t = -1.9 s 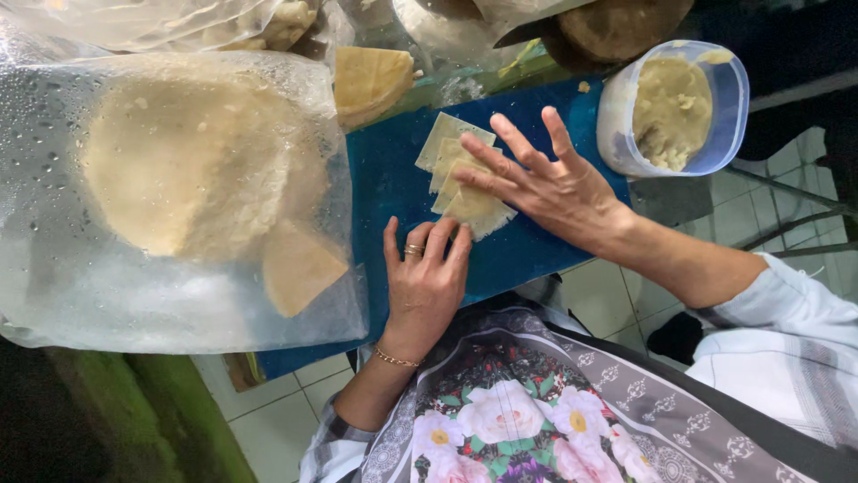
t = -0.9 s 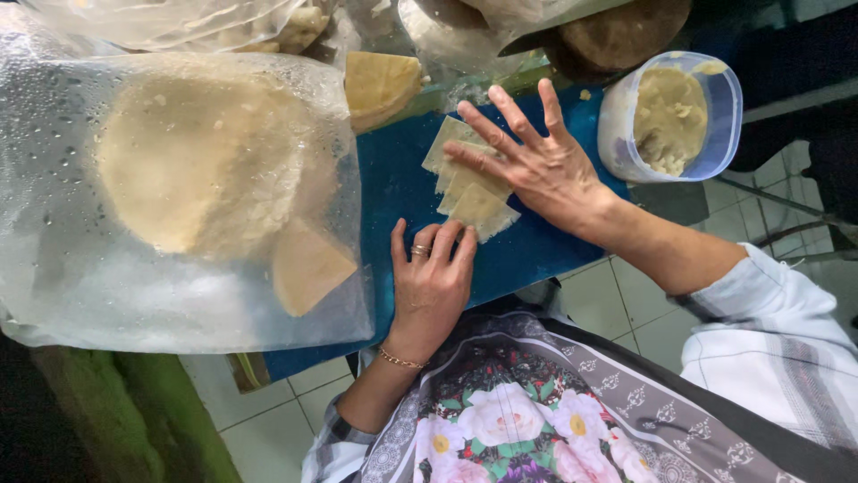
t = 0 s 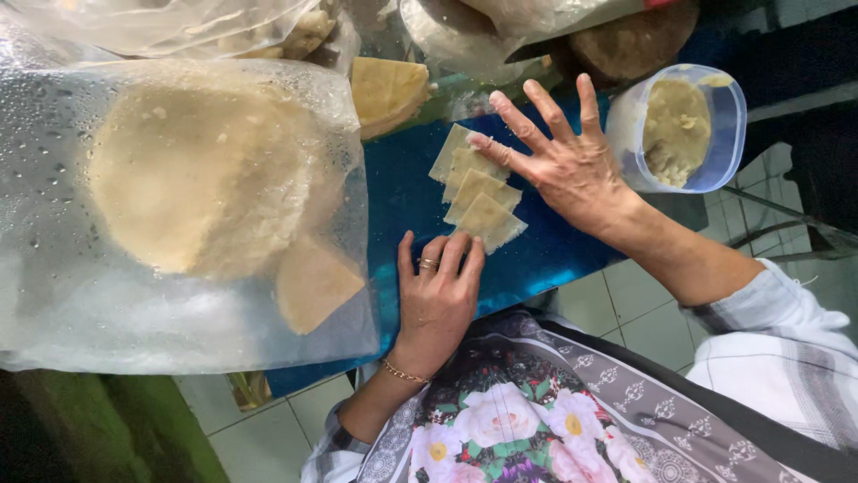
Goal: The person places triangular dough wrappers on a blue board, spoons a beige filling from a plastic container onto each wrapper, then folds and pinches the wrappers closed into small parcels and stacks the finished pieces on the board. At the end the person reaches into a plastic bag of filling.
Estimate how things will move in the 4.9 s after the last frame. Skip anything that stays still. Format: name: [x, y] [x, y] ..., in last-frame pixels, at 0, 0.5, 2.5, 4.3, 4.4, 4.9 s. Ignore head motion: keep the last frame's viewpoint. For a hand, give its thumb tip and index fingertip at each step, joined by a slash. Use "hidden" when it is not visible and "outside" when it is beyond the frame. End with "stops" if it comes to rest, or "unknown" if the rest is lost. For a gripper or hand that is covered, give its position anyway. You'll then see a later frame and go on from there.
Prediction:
left hand: [473, 268]/[477, 242] [470, 259]/[476, 236] [466, 246]/[465, 231] [445, 232]/[432, 212] [448, 230]/[436, 216] [450, 231]/[444, 232]
right hand: [530, 151]/[475, 138] [690, 148]/[676, 129] outside [565, 2]/[561, 3] [540, 107]/[540, 107] [496, 223]/[507, 217]

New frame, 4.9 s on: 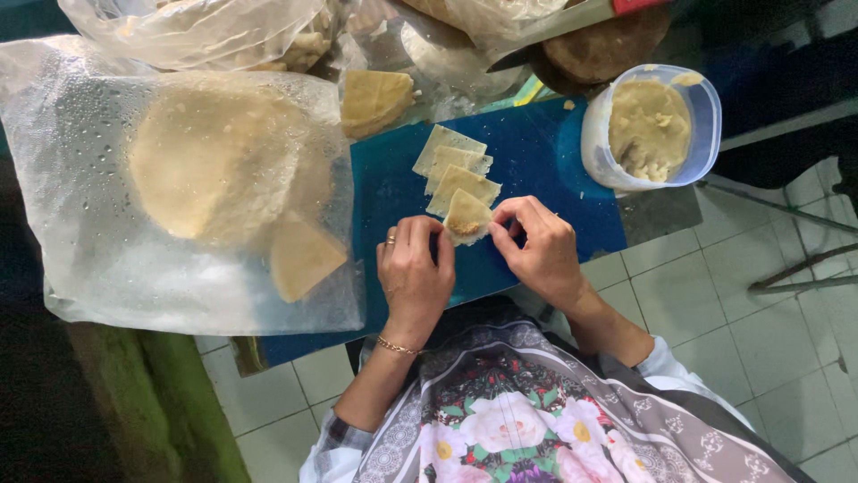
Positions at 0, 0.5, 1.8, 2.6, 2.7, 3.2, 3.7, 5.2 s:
triangular dough wrapper: [466, 217] [467, 222] [472, 250] [476, 259] [478, 259] [483, 256] [487, 254] hidden
left hand: [445, 232]/[440, 233] [459, 249]/[457, 231] [466, 284]/[466, 268] [467, 281]/[470, 270] [469, 275]/[468, 268] [467, 273]/[476, 251] [462, 270]/[477, 245] [467, 254]/[463, 237]
right hand: [491, 226]/[500, 219] [481, 247]/[490, 216] [480, 275]/[477, 265] [489, 273]/[481, 265] [487, 276]/[484, 266] [479, 282]/[481, 247] [491, 266]/[490, 247] unknown

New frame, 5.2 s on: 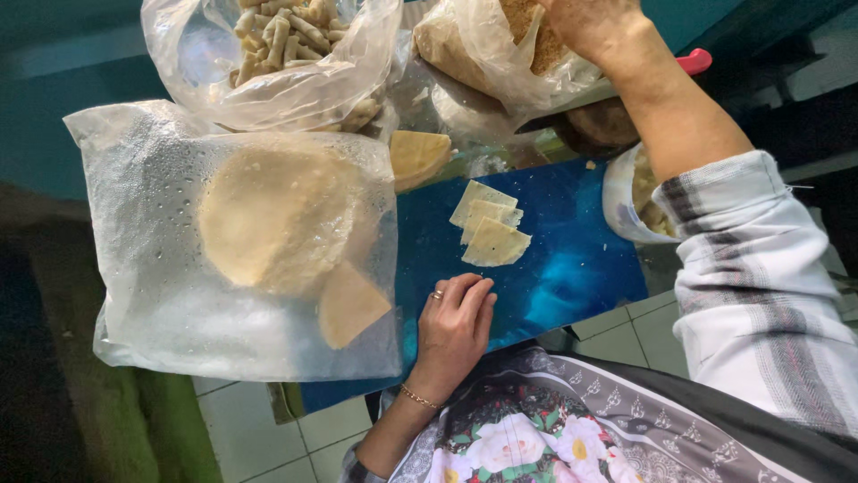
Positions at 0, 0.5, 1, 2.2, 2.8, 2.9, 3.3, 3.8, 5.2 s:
triangular dough wrapper: [495, 243] [495, 243] [495, 243] [495, 243] [495, 243] [495, 243] [493, 240] [493, 242] [493, 278]
small pale plastic spoon: hidden hidden [551, 31] [501, 232] [563, 12] [548, 34] hidden hidden hidden
left hand: [492, 298]/[488, 282] [489, 299]/[487, 279] [480, 289]/[475, 267] [481, 270]/[488, 239] [462, 263]/[454, 246] [465, 260]/[455, 246] [465, 253]/[455, 251] [464, 252]/[457, 249] [483, 303]/[482, 298]

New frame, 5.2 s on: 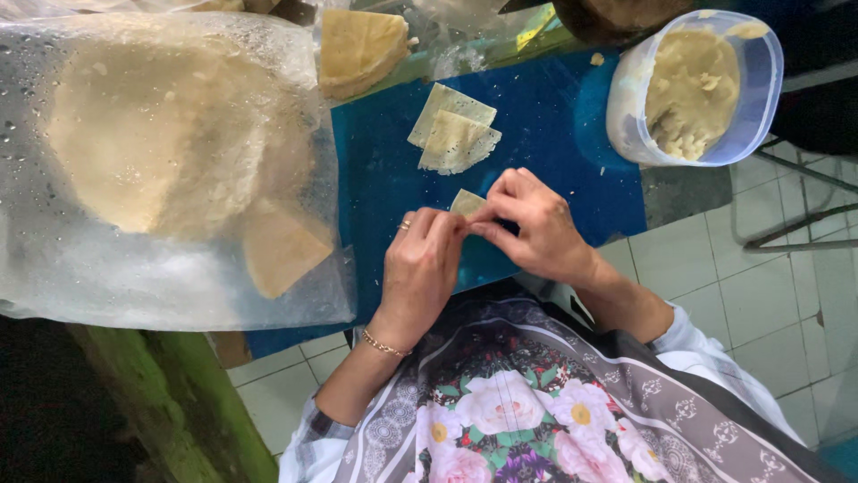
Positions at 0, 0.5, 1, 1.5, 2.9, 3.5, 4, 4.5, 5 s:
triangular dough wrapper: [468, 205] [466, 207] [473, 223] [469, 220] [479, 222] [474, 219] [461, 199] hidden hidden
triangular dough wrapper: [456, 144] [456, 144] [456, 144] [456, 144] [456, 144] [456, 144] [456, 144] [456, 144] [454, 124]
left hand: [460, 231]/[458, 226] [454, 231]/[454, 224] [462, 244]/[460, 241] [462, 248]/[467, 234] [455, 247]/[471, 223] [456, 231]/[463, 222] [445, 219]/[454, 191] [424, 170]/[415, 151] [415, 124]/[409, 117]
right hand: [475, 229]/[477, 216] [472, 232]/[472, 222] [484, 242]/[484, 233] [478, 235]/[482, 225] [510, 217]/[482, 201] [485, 238]/[487, 219] [475, 225]/[473, 191] outside [476, 107]/[490, 100]

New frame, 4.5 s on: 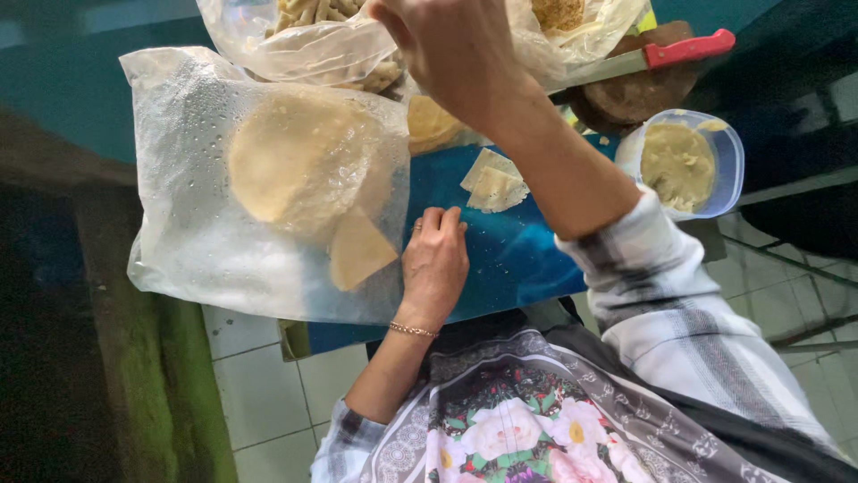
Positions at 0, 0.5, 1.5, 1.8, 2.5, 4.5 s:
triangular dough wrapper: [496, 189] [492, 187] [496, 230] stops
left hand: [464, 227]/[458, 212] [458, 193]/[454, 188] [471, 252]/[473, 237] [484, 268]/[486, 246] [476, 265]/[475, 245] [470, 243]/[463, 241]
right hand: [407, 50]/[413, 43] [509, 182]/[520, 178] [567, 33]/[585, 26] [552, 28]/[563, 22] [621, 20]/[622, 26] [535, 113]/[535, 104]

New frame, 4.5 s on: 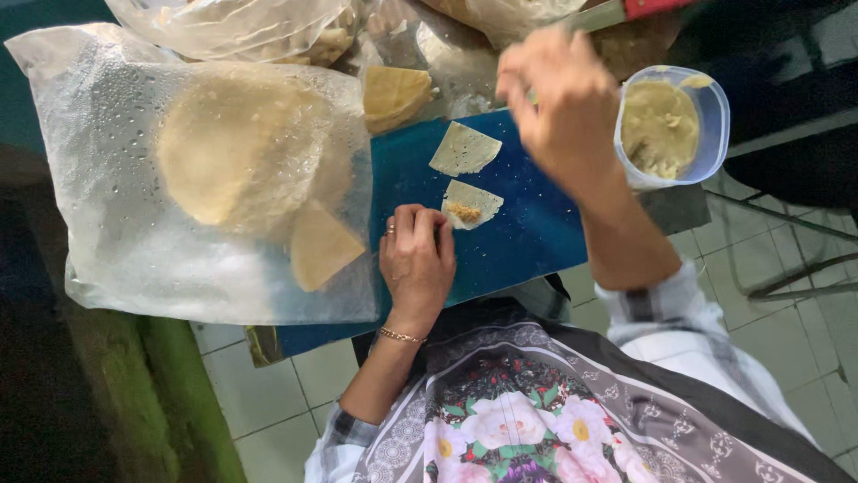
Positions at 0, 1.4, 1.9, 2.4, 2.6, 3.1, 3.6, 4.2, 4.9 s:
triangular dough wrapper: [469, 205] [456, 210] [454, 208] [463, 233] [463, 238] [466, 243] [468, 239] [467, 244] [473, 245]
left hand: [447, 222]/[439, 220] [440, 229]/[432, 230] [455, 243]/[447, 228] [454, 257]/[453, 255] [458, 258]/[457, 254] [460, 271]/[460, 262] [458, 256]/[457, 256] [454, 267]/[461, 255] [455, 270]/[464, 252]
right hand: [505, 75]/[504, 65] [474, 232]/[469, 214] [468, 246]/[463, 216] [468, 259]/[467, 249] [471, 259]/[477, 249] [482, 271]/[474, 260] [477, 272]/[472, 250] [474, 262]/[480, 254] [567, 211]/[575, 175]

